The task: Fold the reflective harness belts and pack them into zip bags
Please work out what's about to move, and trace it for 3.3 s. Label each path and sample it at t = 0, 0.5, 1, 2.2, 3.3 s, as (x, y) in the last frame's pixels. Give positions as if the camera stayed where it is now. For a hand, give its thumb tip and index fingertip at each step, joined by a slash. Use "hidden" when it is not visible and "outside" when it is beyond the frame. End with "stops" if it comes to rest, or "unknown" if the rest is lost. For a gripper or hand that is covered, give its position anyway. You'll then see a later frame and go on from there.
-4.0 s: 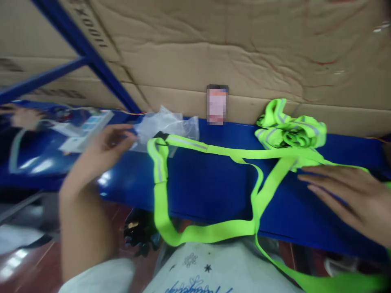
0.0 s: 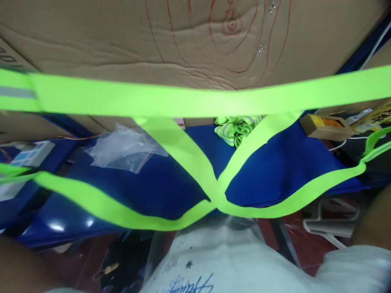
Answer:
neon green reflective harness belt: hidden hidden (213, 146) (216, 137) (214, 147)

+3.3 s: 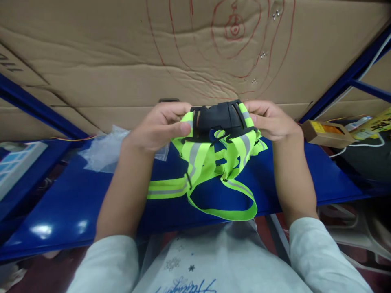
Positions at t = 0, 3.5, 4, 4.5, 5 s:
neon green reflective harness belt: (214, 155) (278, 158) (215, 189) (227, 184) (225, 186)
left hand: (190, 129)/(195, 128) (235, 227)/(245, 213) (173, 211)/(172, 205) (233, 200)/(242, 172) (216, 203)/(229, 186)
right hand: (244, 121)/(236, 125) (372, 83)/(357, 92) (300, 153)/(302, 155) (296, 156)/(299, 161) (300, 162)/(297, 165)

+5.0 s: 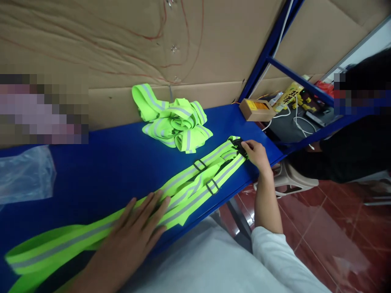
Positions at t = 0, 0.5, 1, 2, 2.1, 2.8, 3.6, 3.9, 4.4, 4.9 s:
neon green reflective harness belt: (171, 195) (140, 202) (131, 201) (128, 205) (129, 204) (143, 191) (152, 191) (164, 184) (170, 181) (172, 180)
left hand: (161, 224)/(170, 199) (196, 203)/(200, 176) (224, 172)/(219, 154) (221, 176)/(211, 158) (221, 176)/(212, 158) (222, 173)/(212, 156) (224, 177)/(212, 157) (225, 178)/(213, 156) (222, 177)/(212, 158) (222, 177)/(211, 159)
right hand: (242, 143)/(241, 145) (242, 146)/(240, 148) (242, 145)/(241, 148) (220, 156)/(226, 146) (220, 156)/(227, 146) (221, 156)/(213, 146) (215, 162)/(221, 152) (225, 156)/(226, 151) (218, 158)/(217, 147) (217, 163)/(221, 149)

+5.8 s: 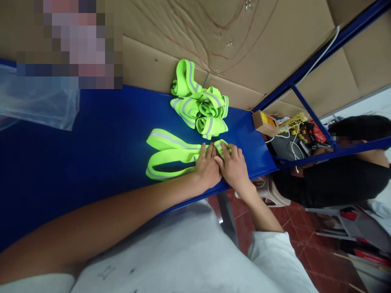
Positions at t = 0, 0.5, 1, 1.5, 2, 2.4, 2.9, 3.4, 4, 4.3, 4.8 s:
neon green reflective harness belt: (186, 156) (192, 157) (217, 155) (216, 152) (219, 156) (223, 155) (220, 155) (222, 155) (222, 156) (223, 155) (220, 155)
left hand: (224, 168)/(220, 150) (224, 169)/(217, 152) (225, 166)/(219, 147) (223, 166)/(220, 151) (214, 160)/(211, 154) (219, 160)/(214, 156) (215, 155)/(213, 154) (215, 155)/(216, 158) (218, 157)/(215, 157) (219, 156)/(219, 158) (205, 156)/(212, 157)
right hand: (222, 155)/(221, 143) (221, 154)/(227, 149) (232, 151)/(238, 142) (224, 154)/(222, 144) (226, 151)/(229, 144) (228, 152)/(229, 145) stops

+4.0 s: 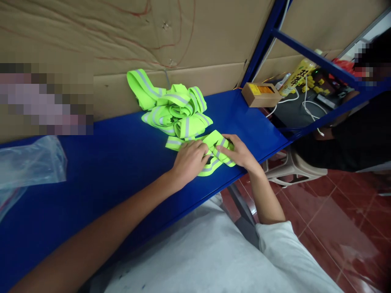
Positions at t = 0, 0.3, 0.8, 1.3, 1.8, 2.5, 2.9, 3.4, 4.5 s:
neon green reflective harness belt: (213, 151) (212, 151) (208, 152) (207, 151) (207, 152) (212, 154) (214, 158) (211, 164) (207, 170)
left hand: (208, 154)/(205, 155) (205, 154)/(208, 155) (191, 159)/(201, 157) (183, 155)/(188, 157) (199, 164)/(193, 146) (200, 174)/(203, 155) (212, 190)/(212, 168) (205, 198)/(218, 186) (187, 205)/(205, 190)
right hand: (216, 147)/(220, 136) (217, 146)/(220, 136) (215, 149)/(218, 137) (215, 149)/(218, 138) (214, 151)/(220, 140) (218, 146)/(220, 135) (215, 148)/(217, 136) (212, 149)/(210, 139) (202, 139)/(209, 141)

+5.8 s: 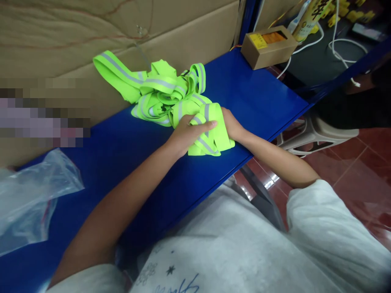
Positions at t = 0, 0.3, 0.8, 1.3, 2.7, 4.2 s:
neon green reflective harness belt: (211, 132) (211, 133) (212, 144) (213, 155) (211, 169) (154, 165)
clear plastic zip bag: (44, 183) (44, 183) (44, 183) (44, 183) (44, 183) (80, 189)
left hand: (221, 126)/(215, 122) (220, 125)/(214, 122) (214, 130)/(209, 114) (218, 133)/(212, 135) (200, 158)/(206, 149) (112, 183)/(120, 184)

